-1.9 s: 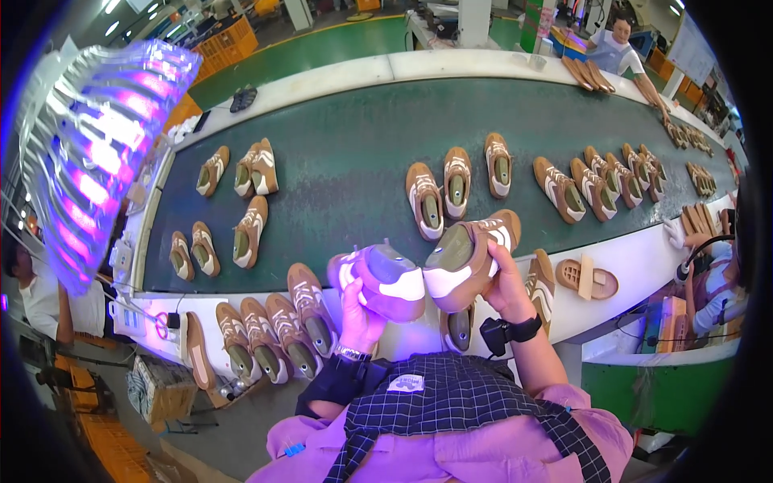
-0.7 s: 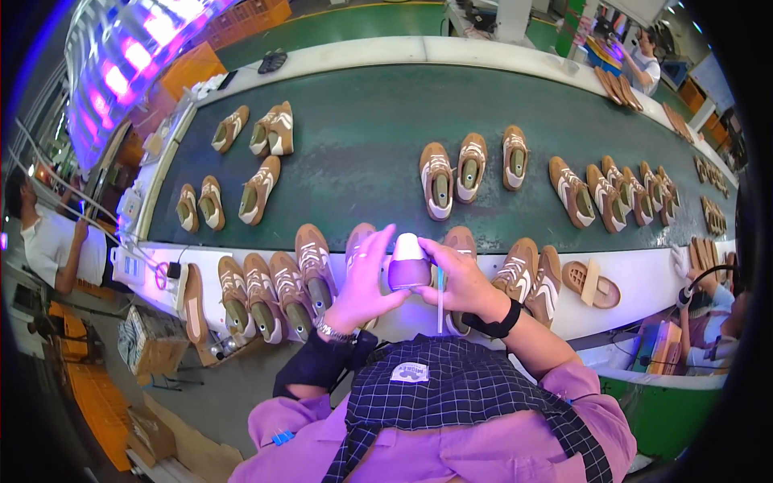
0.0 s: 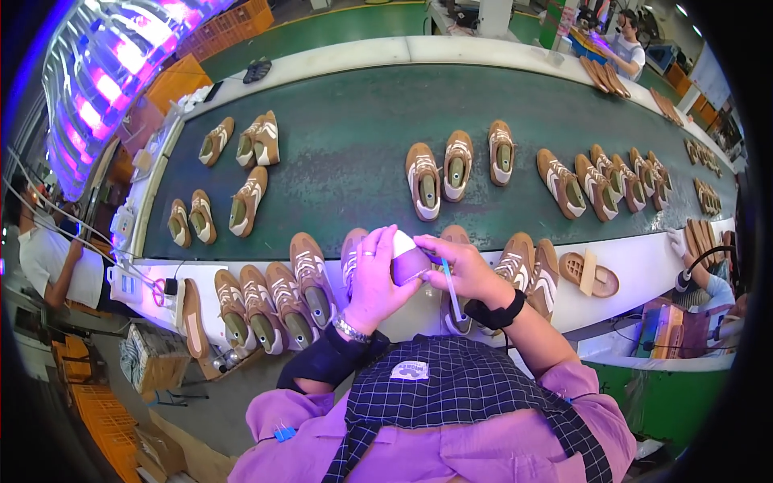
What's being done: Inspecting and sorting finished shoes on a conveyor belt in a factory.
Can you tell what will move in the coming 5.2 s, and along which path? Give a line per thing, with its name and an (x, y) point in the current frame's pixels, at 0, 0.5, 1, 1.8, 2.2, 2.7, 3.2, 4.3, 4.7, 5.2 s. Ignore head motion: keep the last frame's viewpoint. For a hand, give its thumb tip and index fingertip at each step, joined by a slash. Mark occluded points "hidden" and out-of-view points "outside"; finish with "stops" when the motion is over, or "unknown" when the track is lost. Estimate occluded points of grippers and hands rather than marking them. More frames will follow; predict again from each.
brown sneaker with white stripes: (408, 258) (417, 282) (407, 295) (385, 298) (381, 292) (380, 293) (380, 293) (378, 289) stops
thin pen-like tool: (451, 290) (460, 280) (472, 268) (420, 232) (420, 230) (418, 231) (423, 234) (425, 243) stops
left hand: (416, 281)/(401, 227) (419, 307)/(411, 261) (413, 317)/(402, 279) (392, 316)/(378, 285) (385, 310)/(374, 278) (386, 310)/(375, 279) (384, 310)/(375, 278) (383, 309)/(373, 274) stops
right hand: (426, 279)/(420, 241) (454, 266)/(442, 245) (441, 260)/(426, 271) (396, 258)/(397, 256) stops

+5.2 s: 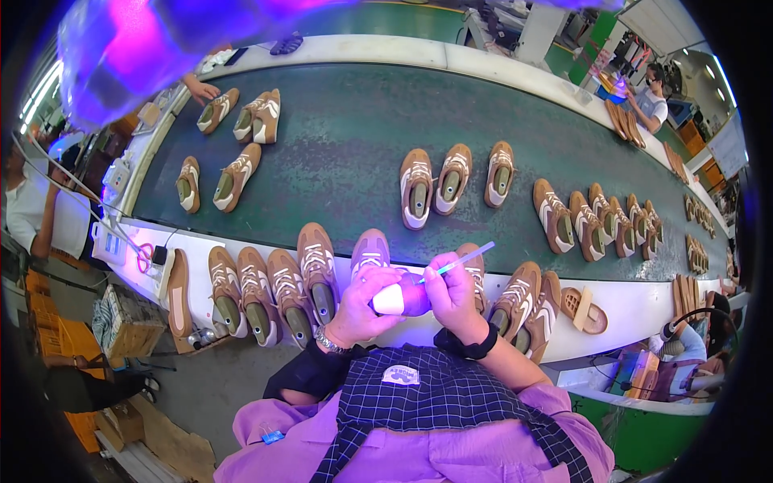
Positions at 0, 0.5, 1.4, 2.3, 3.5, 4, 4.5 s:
brown sneaker with white stripes: (402, 295) (401, 293) (399, 288) (396, 285) (392, 282) (391, 280) (392, 265)
left hand: (401, 316)/(399, 279) (403, 316)/(399, 277) (399, 310)/(396, 271) (396, 308)/(393, 268) (396, 306)/(390, 263) (395, 302)/(389, 259) (396, 287)/(387, 245)

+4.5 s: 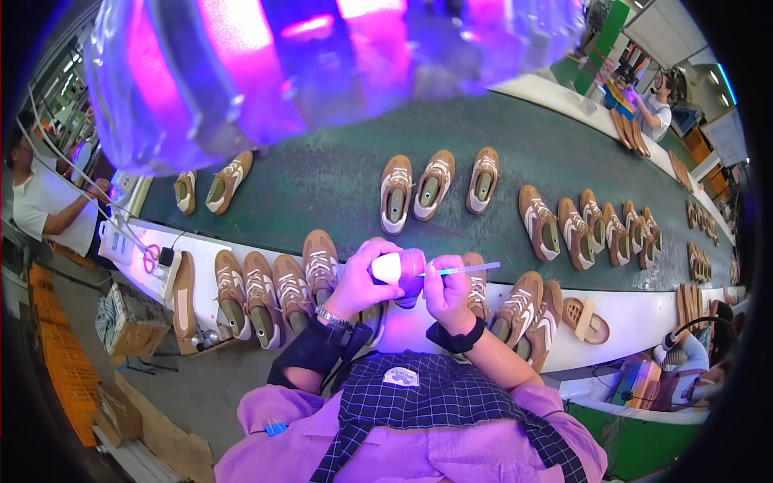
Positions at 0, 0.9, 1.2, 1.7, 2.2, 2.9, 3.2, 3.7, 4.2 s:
thin pen-like tool: (460, 270) (459, 268) (449, 274) (472, 264) (476, 270) (474, 272) (470, 275) (479, 266) (476, 265)
left hand: (404, 293)/(396, 252) (401, 281)/(395, 244) (398, 281)/(396, 242) (405, 253)/(418, 257) (409, 255)/(422, 260) stops
right hand: (426, 270)/(429, 270) (425, 266)/(428, 266) (422, 274)/(425, 275) (444, 269)/(444, 269) (445, 272)/(446, 271) (443, 275)/(444, 274) (436, 278)/(438, 277) (451, 269)/(453, 269) (452, 267)/(450, 268)

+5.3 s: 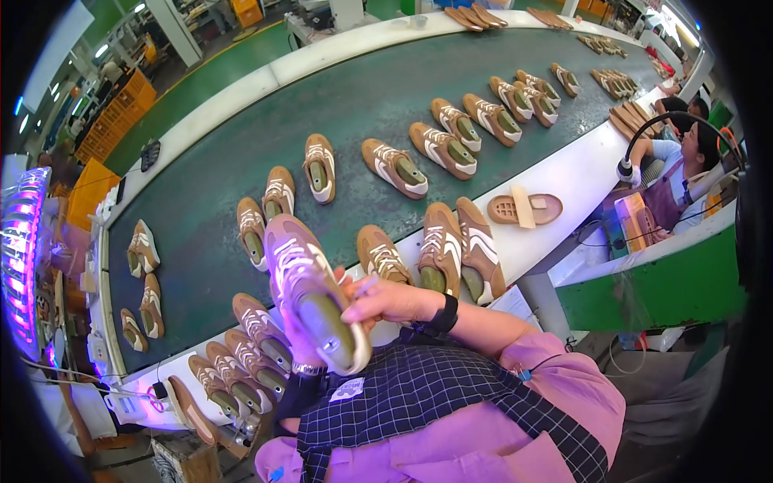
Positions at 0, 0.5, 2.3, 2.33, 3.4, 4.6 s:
brown sneaker with white stripes: (312, 293) (296, 307) (270, 291) (270, 291) (273, 289) (268, 286)
brown sneaker with white stripes: (440, 249) (439, 253) (358, 239) stops
left hand: (273, 305)/(322, 271) (265, 314)/(316, 298) (254, 301)/(265, 289) (255, 301)/(265, 289) (259, 300)/(269, 288) (255, 295)/(264, 284)
right hand: (350, 309)/(338, 311) (438, 272)/(459, 252) (368, 237)/(361, 229) stops

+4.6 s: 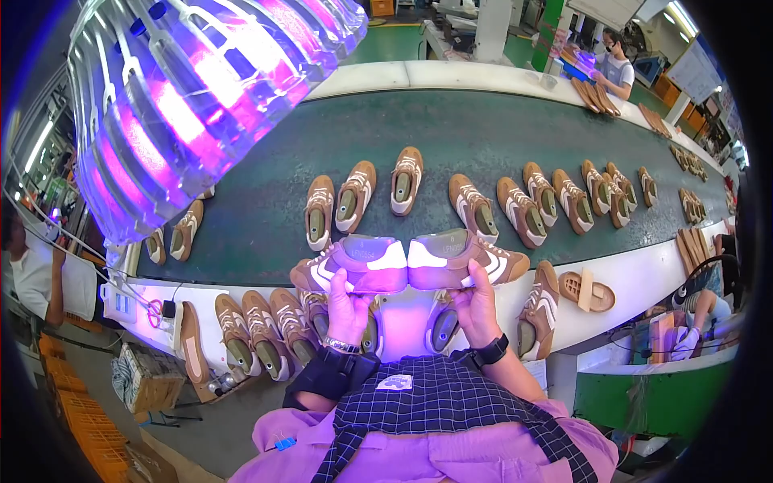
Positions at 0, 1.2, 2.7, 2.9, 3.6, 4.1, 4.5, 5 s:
brown sneaker with white stripes: (355, 266) (302, 248) (254, 240) stops
brown sneaker with white stripes: (466, 261) (438, 276) (325, 153) stops
brown sneaker with white stripes: (319, 211) (319, 211) (291, 203) (289, 211) (352, 274) (386, 262) (375, 279) (354, 229)
brown sneaker with white stripes: (354, 196) (354, 196) (337, 195) (337, 199) (421, 267) (440, 247) (428, 268) (464, 216)
left hand: (340, 269)/(349, 262) (284, 246)/(303, 234) (317, 230)/(293, 216) (308, 228)/(299, 216) (366, 309)/(346, 258) (365, 279)/(380, 249) (347, 293)/(371, 271) (326, 236)/(346, 214)
right hand: (475, 263)/(466, 254) (459, 267)/(436, 263) (334, 211)/(359, 206) (353, 208)/(356, 206) (449, 309)/(437, 266) (460, 305)/(460, 253) (453, 277)/(423, 264) (486, 229)/(466, 209)

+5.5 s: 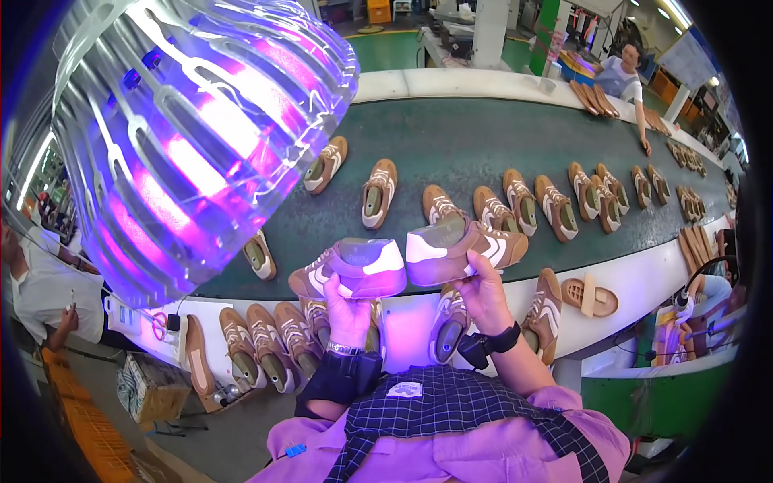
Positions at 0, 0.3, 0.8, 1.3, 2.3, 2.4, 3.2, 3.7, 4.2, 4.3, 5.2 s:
brown sneaker with white stripes: (353, 270) (354, 267) (354, 265) (354, 265) (370, 269) (370, 270) (344, 287) (397, 313) (414, 337) stops
brown sneaker with white stripes: (464, 251) (466, 251) (465, 253) (463, 254) (469, 251) (469, 251) (460, 263) (480, 286) (491, 286) (487, 288) (477, 287)
brown sneaker with white stripes: (372, 331) (372, 331) (372, 331) (372, 331) (372, 331) (372, 331) (372, 331) (372, 331) (367, 315) (365, 315) (382, 309)
left hand: (334, 273)/(342, 259) (335, 270)/(343, 256) (337, 267)/(345, 254) (337, 268)/(346, 256) (336, 271)/(338, 260) (336, 273)/(338, 262) (333, 286)/(342, 275) (385, 308)/(400, 298) (356, 283)/(344, 276) (358, 281)/(347, 278) (373, 313)/(387, 298)
right hand: (473, 254)/(467, 244) (474, 256)/(468, 246) (474, 256)/(467, 247) (472, 257)/(466, 247) (469, 258)/(469, 247) (469, 258)/(469, 246) (466, 267)/(459, 260) (498, 282)/(482, 273) (507, 284)/(487, 275) (504, 287)/(484, 276) (495, 283)/(479, 272)

